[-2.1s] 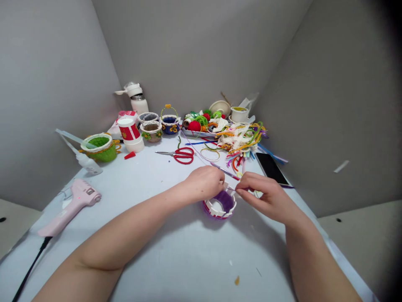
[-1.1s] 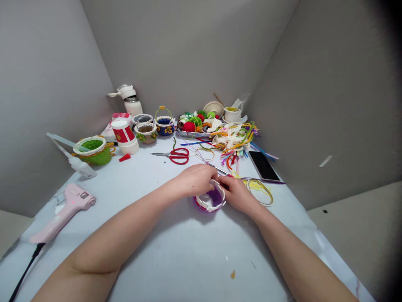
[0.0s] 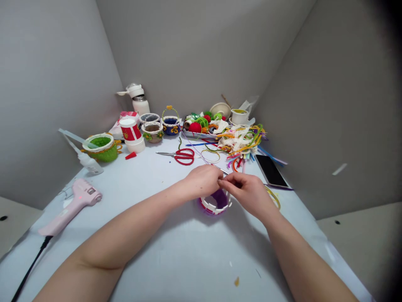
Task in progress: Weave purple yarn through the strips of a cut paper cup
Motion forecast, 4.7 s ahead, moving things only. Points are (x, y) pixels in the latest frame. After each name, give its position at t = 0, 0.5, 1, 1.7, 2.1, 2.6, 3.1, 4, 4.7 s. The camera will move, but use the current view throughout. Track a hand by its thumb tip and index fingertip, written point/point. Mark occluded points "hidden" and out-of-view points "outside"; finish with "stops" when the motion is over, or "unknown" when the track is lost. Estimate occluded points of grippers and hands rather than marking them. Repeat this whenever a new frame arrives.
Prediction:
cut paper cup woven with purple yarn: (214, 202) (215, 202) (218, 203) (218, 206) (219, 205) (221, 205) (220, 205) (223, 204) (218, 207)
purple yarn strand: (220, 179) (227, 186) (235, 191) (229, 182) (234, 185) (231, 186) (233, 186) (240, 196) (238, 175)
left hand: (220, 184)/(217, 186) (223, 185)/(219, 187) (221, 186)/(220, 188) (221, 190)/(221, 192) (223, 188)/(219, 192) (226, 192)/(227, 193) (228, 187)/(224, 190) (229, 189)/(224, 190) (212, 239)/(221, 179)
right hand: (221, 181)/(224, 188) (236, 193)/(228, 194) (236, 199)/(236, 205) (223, 191)/(222, 196) (236, 190)/(234, 194) (233, 190)/(230, 194) (237, 188)/(237, 194) (239, 200)/(240, 206) (231, 199)/(236, 206)

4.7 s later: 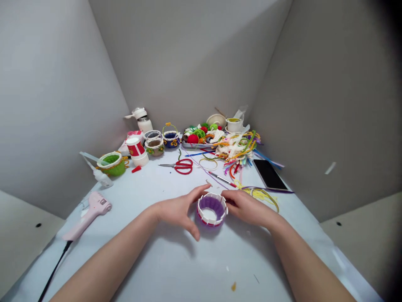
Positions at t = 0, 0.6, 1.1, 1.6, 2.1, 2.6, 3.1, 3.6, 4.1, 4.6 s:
cut paper cup woven with purple yarn: (212, 211) (199, 197) (195, 190) (197, 190) (201, 198) stops
purple yarn strand: (214, 179) (212, 183) (197, 177) stops
left hand: (201, 238)/(212, 185) (205, 217)/(201, 182) (203, 206)/(194, 179) (204, 206)/(195, 182) (209, 214)/(201, 185) (208, 216)/(204, 186) (207, 213)/(205, 187) (207, 213)/(204, 186) stops
right hand: (224, 203)/(228, 209) (215, 194)/(213, 196) (215, 198)/(211, 187) (207, 208)/(203, 201) (213, 204)/(203, 190) (211, 208)/(201, 196) (207, 207)/(198, 194) (202, 203)/(201, 180) (202, 200)/(206, 174) (216, 200)/(208, 179)

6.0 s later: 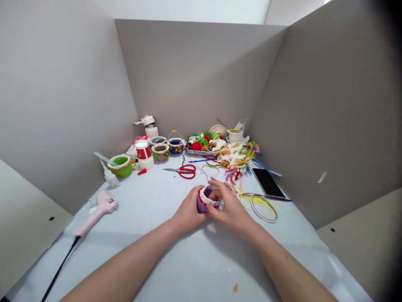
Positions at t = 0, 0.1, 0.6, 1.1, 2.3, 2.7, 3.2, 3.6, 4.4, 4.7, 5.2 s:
cut paper cup woven with purple yarn: (208, 200) (208, 200) (209, 200) (207, 193) (209, 197) (211, 201) (217, 207) (215, 205) stops
purple yarn strand: (205, 174) (205, 174) (205, 174) (205, 174) (205, 174) (220, 187) (221, 190) (220, 186) (223, 188) (220, 190) (222, 192)
left hand: (212, 215)/(207, 188) (213, 215)/(206, 188) (212, 215)/(205, 187) (211, 208)/(203, 184) (211, 215)/(208, 188) (213, 217)/(207, 187) (220, 198)/(217, 184) (209, 191)/(214, 192) (214, 193)/(219, 190) (212, 192)/(216, 193) (218, 192)/(217, 194)
right hand: (212, 204)/(209, 184) (219, 200)/(217, 179) (224, 206)/(213, 189) (225, 197)/(223, 178) (230, 196)/(231, 174) (222, 192)/(223, 189) (225, 195)/(226, 198) (224, 195)/(215, 185) (222, 194)/(220, 195) (223, 194)/(221, 195) (226, 191)/(228, 197)

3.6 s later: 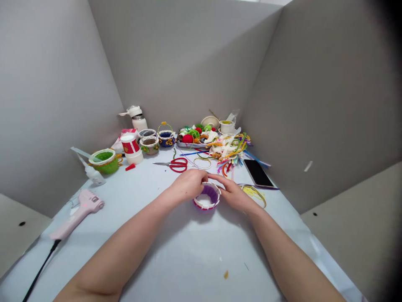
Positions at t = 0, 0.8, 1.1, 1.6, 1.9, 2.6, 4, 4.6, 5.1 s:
purple yarn strand: (210, 178) (214, 180) (211, 182) (213, 184) (210, 181) (216, 186) (215, 189) (215, 188) (211, 185)
left hand: (199, 184)/(205, 185) (204, 185)/(209, 182) (202, 185)/(207, 185) (209, 184)/(208, 186) (208, 183)/(208, 186) (209, 184)/(208, 187) (205, 190)/(207, 189) (208, 189)/(209, 190) (208, 188)/(206, 192)
right hand: (214, 187)/(205, 178) (213, 186)/(211, 187) (213, 186)/(212, 187) (216, 183)/(219, 189) (211, 181)/(212, 186) (222, 187)/(221, 190) (215, 194)/(216, 199) (220, 193)/(217, 195) (213, 184)/(214, 190)

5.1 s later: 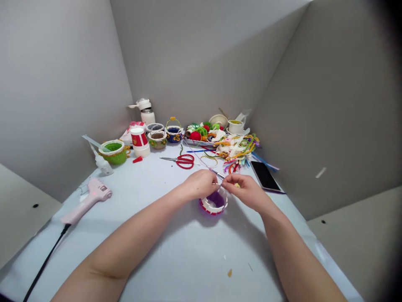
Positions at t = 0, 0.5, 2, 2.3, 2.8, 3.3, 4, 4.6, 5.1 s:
cut paper cup woven with purple yarn: (214, 202) (213, 203) (214, 203) (214, 203) (214, 204) (217, 201) (205, 215) hidden hidden
purple yarn strand: (220, 184) (224, 190) (225, 189) (222, 186) (225, 190) (229, 192) (224, 175) (200, 143) (199, 155)
left hand: (217, 187)/(214, 190) (218, 187)/(214, 190) (219, 189)/(216, 190) (218, 188)/(215, 191) (220, 189)/(215, 191) (213, 186)/(213, 188) (207, 195)/(206, 199) (200, 198)/(204, 196) (198, 200)/(204, 192)
right hand: (223, 183)/(222, 189) (230, 191)/(230, 196) (228, 193)/(228, 196) (227, 186)/(227, 190) (232, 192)/(230, 196) (228, 196)/(228, 202) (223, 162)/(222, 164) (180, 102)/(177, 108) unknown

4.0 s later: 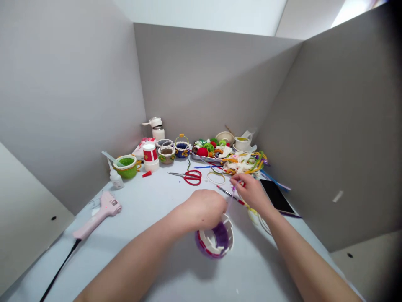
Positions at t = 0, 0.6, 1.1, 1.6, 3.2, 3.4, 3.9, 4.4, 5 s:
cut paper cup woven with purple yarn: (214, 238) hidden hidden (212, 244) (188, 231) (190, 228) (197, 203) (204, 210) (205, 215)
purple yarn strand: (232, 195) (208, 160) (207, 172) (207, 192) hidden (240, 222) (245, 223) (231, 198) (244, 232)
left hand: (217, 216)/(216, 220) (210, 220)/(214, 217) (209, 222)/(214, 213) (199, 232)/(198, 237) (192, 208)/(186, 214) (196, 205)/(187, 211) (198, 187)/(194, 192) (200, 194)/(200, 197) (201, 202)/(204, 200)
right hand: (232, 181)/(231, 182) (189, 122)/(187, 127) unknown

